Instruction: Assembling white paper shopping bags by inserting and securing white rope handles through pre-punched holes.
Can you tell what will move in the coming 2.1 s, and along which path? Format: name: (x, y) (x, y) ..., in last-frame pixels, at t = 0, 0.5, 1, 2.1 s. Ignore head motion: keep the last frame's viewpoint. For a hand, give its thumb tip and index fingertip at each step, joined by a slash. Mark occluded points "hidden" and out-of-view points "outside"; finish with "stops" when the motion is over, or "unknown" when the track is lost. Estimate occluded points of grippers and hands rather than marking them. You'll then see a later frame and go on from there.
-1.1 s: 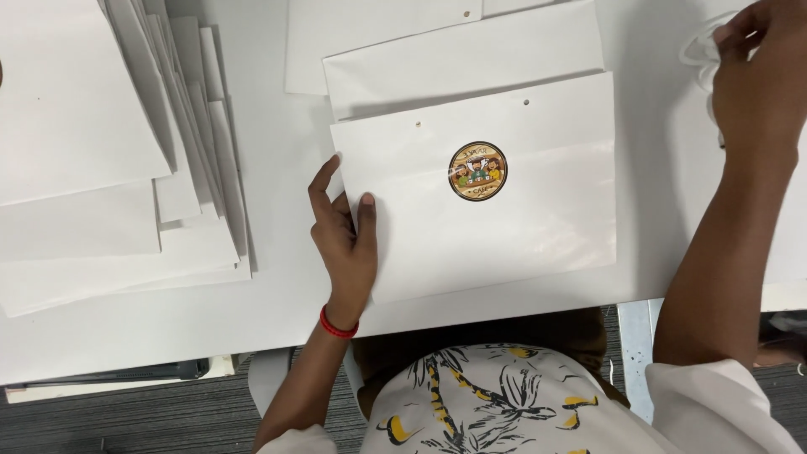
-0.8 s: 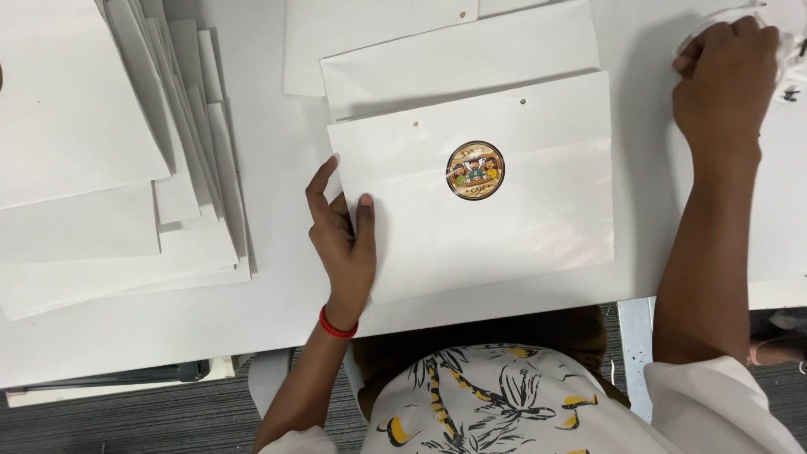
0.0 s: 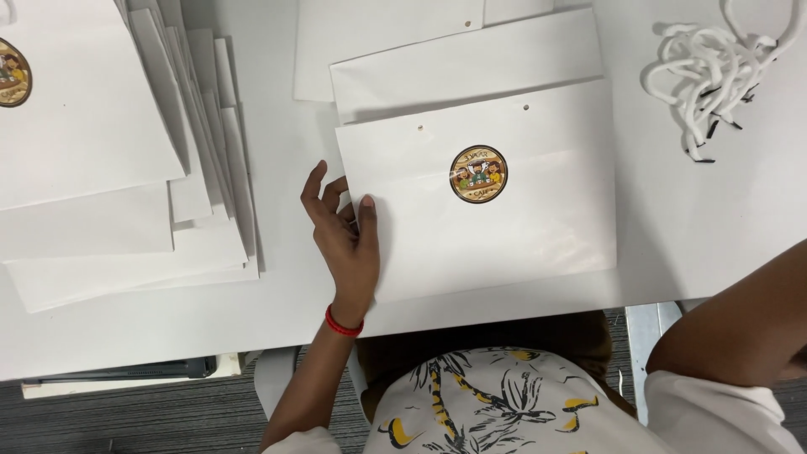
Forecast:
white rope handle with black tips: hidden (496, 166) (492, 161) (578, 160)
left hand: (365, 198)/(321, 164) (467, 235)/(456, 193) (477, 219)/(488, 223) (486, 193)/(491, 175)

